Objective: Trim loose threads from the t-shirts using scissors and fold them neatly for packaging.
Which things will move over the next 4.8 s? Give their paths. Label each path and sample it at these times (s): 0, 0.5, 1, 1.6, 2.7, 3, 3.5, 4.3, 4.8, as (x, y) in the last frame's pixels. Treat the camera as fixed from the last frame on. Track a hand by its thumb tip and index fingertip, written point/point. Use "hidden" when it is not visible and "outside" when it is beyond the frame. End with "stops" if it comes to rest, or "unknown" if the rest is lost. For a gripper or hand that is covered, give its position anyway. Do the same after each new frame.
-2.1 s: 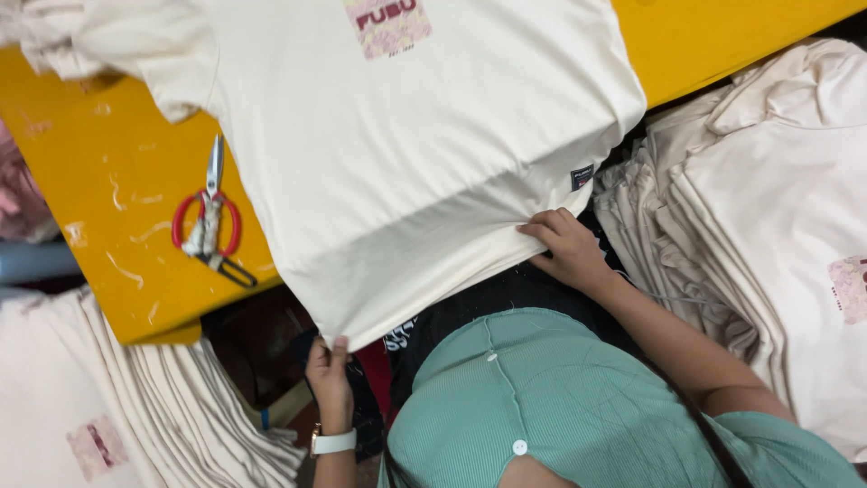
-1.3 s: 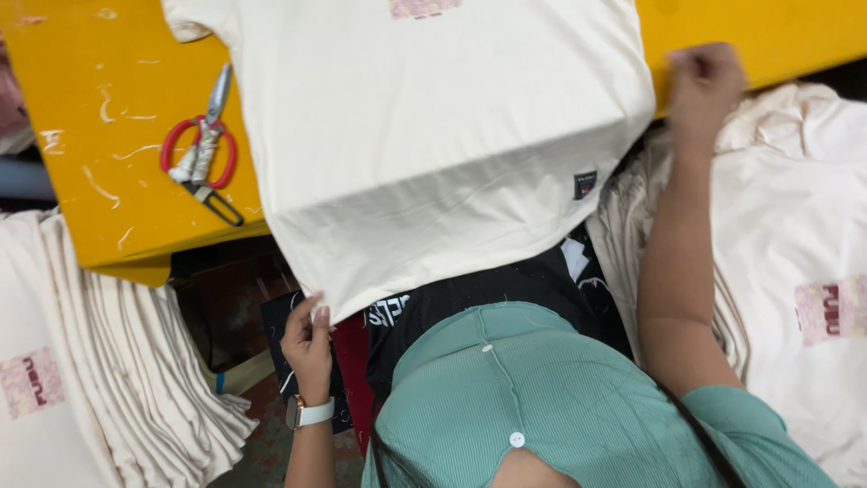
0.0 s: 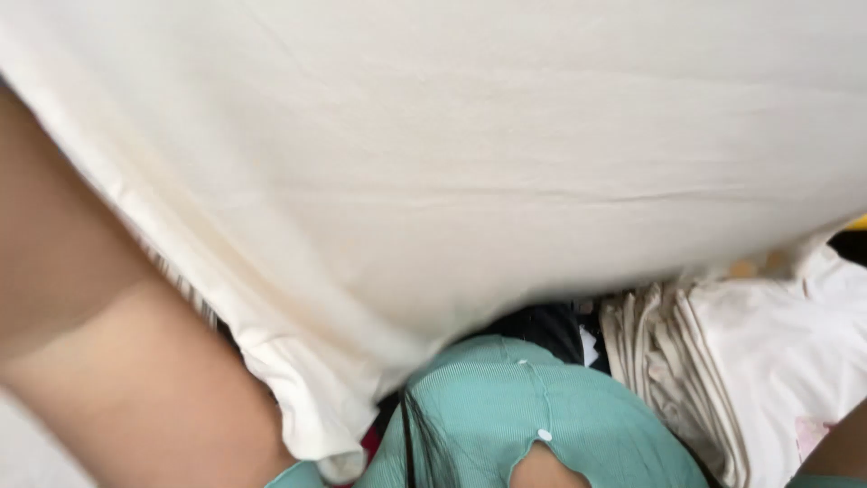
cream FUBU t-shirt: hidden hidden (508, 44) (509, 105) (511, 152) (497, 147) (508, 139) (495, 104) (484, 65)

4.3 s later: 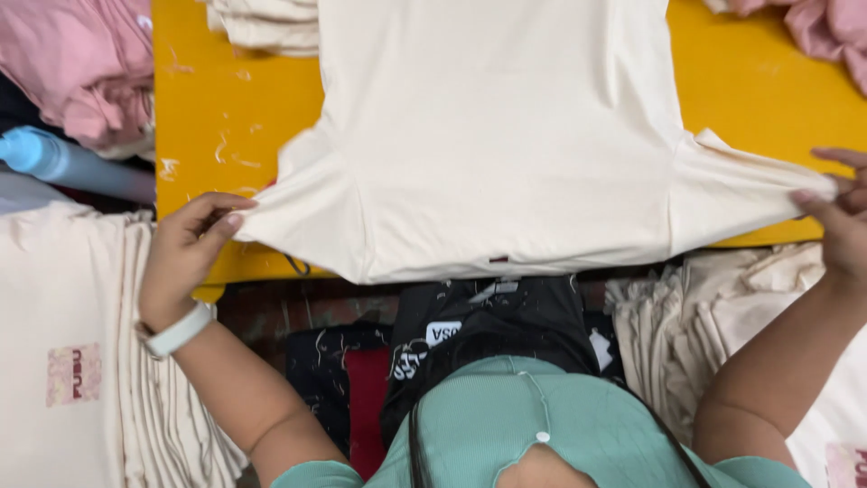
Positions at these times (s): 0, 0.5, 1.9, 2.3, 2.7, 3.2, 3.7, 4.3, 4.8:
cream FUBU t-shirt: (501, 122) (486, 57) (489, 236) (460, 110) (440, 21) outside outside outside hidden
cream FUBU t-shirt: (820, 393) (820, 393) (820, 393) (820, 393) (820, 393) (820, 393) outside outside outside
left hand: (233, 215)/(243, 203) outside/(317, 1) (179, 204)/(178, 151) unknown
right hand: (796, 185)/(825, 154) (632, 159)/(606, 125) (795, 145)/(776, 82) unknown

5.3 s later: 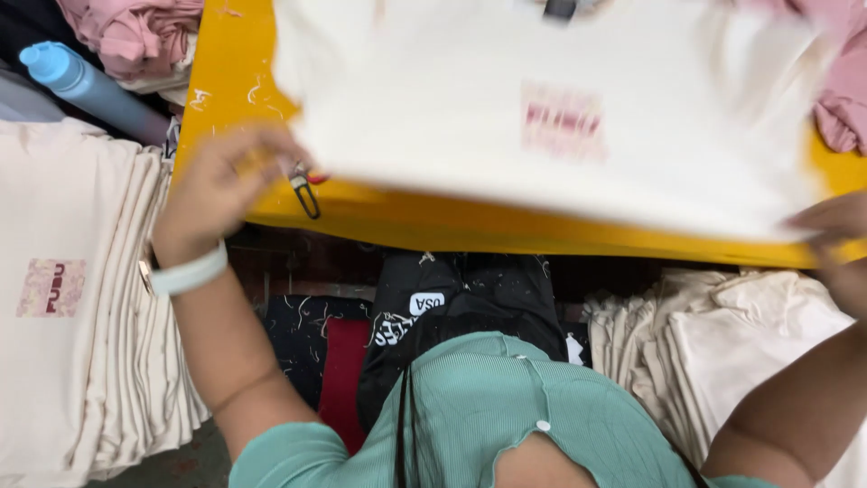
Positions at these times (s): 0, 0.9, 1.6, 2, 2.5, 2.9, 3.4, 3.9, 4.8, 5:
cream FUBU t-shirt: (555, 115) (522, 150) (508, 151) (499, 155) (510, 178) (516, 192) (518, 185) (529, 180) (520, 176) (519, 175)
left hand: (292, 166)/(302, 166) (414, 93)/(414, 90) (369, 109)/(380, 104) (359, 74)/(368, 66) (399, 101)/(402, 92) (397, 207)/(409, 197) (461, 220)/(449, 195) (430, 203)/(435, 199) (433, 160)/(438, 156) (421, 161)/(415, 148)

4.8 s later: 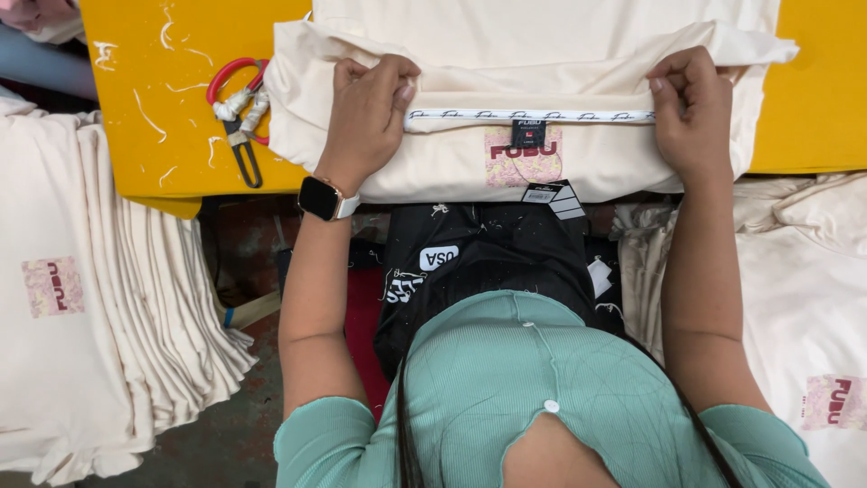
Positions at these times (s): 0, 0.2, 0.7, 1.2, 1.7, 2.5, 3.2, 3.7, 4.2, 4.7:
cream FUBU t-shirt: (528, 88) (526, 90) (512, 100) (522, 86) (525, 82) (524, 79) (518, 97) (512, 92) stops
black thread snips: (242, 149) (242, 149) (227, 135) (489, 107) (504, 108) (514, 107) (380, 99) (416, 116) (437, 136) (405, 110)
left hand: (408, 86)/(414, 77) (391, 92)/(380, 74) (234, 140)/(207, 147) (496, 113)/(478, 103) (501, 119)/(486, 103) (500, 109)/(492, 102) (419, 132)/(389, 100) (428, 125)/(413, 110) (419, 127)/(438, 110) (424, 116)/(400, 94)
right hand: (661, 83)/(657, 78) (638, 91)/(633, 88) (499, 133)/(526, 109) (521, 118)/(525, 104) (547, 107)/(526, 105) (544, 106)/(527, 105) (441, 139)/(438, 117) (452, 119)/(446, 112) (451, 120)/(459, 113) (447, 119)/(457, 119)

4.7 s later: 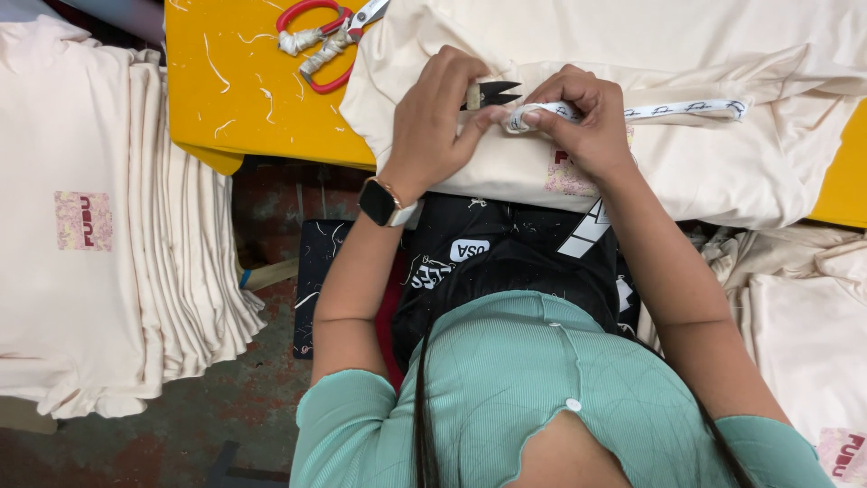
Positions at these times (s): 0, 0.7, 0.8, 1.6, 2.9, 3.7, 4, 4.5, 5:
cream FUBU t-shirt: (596, 95) (593, 95) (593, 95) (601, 80) (623, 79) (619, 76) stops
black thread snips: (486, 95) (495, 92) (498, 91) outside (673, 133) (683, 142) (674, 129) (685, 142) (663, 118)
left hand: (507, 105)/(484, 78) (506, 96)/(496, 82) (505, 94)/(498, 79) outside (696, 151)/(662, 126) (697, 148)/(666, 133) (694, 144)/(675, 119) (696, 148)/(671, 121) (680, 125)/(679, 107)
right hand: (522, 112)/(531, 113) (519, 115)/(526, 111) (518, 115)/(527, 111) (633, 143)/(635, 137) (679, 155)/(696, 142) (675, 161)/(687, 147) (678, 161)/(684, 147) (672, 159)/(681, 145) (663, 155)/(673, 140)

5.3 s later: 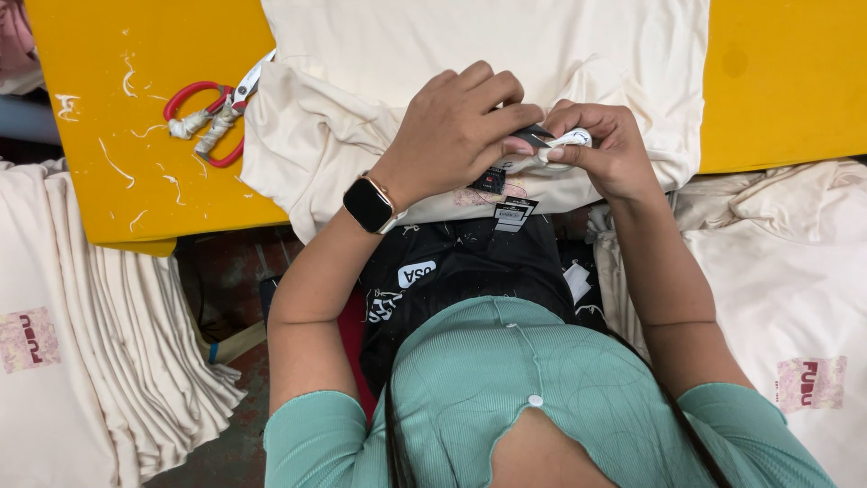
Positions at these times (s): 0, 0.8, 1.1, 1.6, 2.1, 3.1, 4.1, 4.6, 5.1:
black thread snips: (531, 137) (532, 155) (545, 159) (534, 169) (529, 133) (531, 118) (166, 45) (152, 45) (522, 141)
left hand: (537, 143)/(530, 117) (563, 183)/(551, 128) (532, 128)/(538, 126) (511, 135)/(529, 127) (539, 146)/(526, 116) (542, 132)/(520, 111) (164, 59)/(143, 48) (159, 56)/(125, 52) (518, 128)/(523, 112)
right hand: (545, 155)/(550, 141) (548, 149)/(545, 134) (547, 144)/(547, 139) (543, 150)/(549, 137) (550, 152)/(555, 137) (545, 151)/(552, 135) (550, 138)/(562, 133) (550, 139)/(556, 130) (551, 152)/(556, 142)

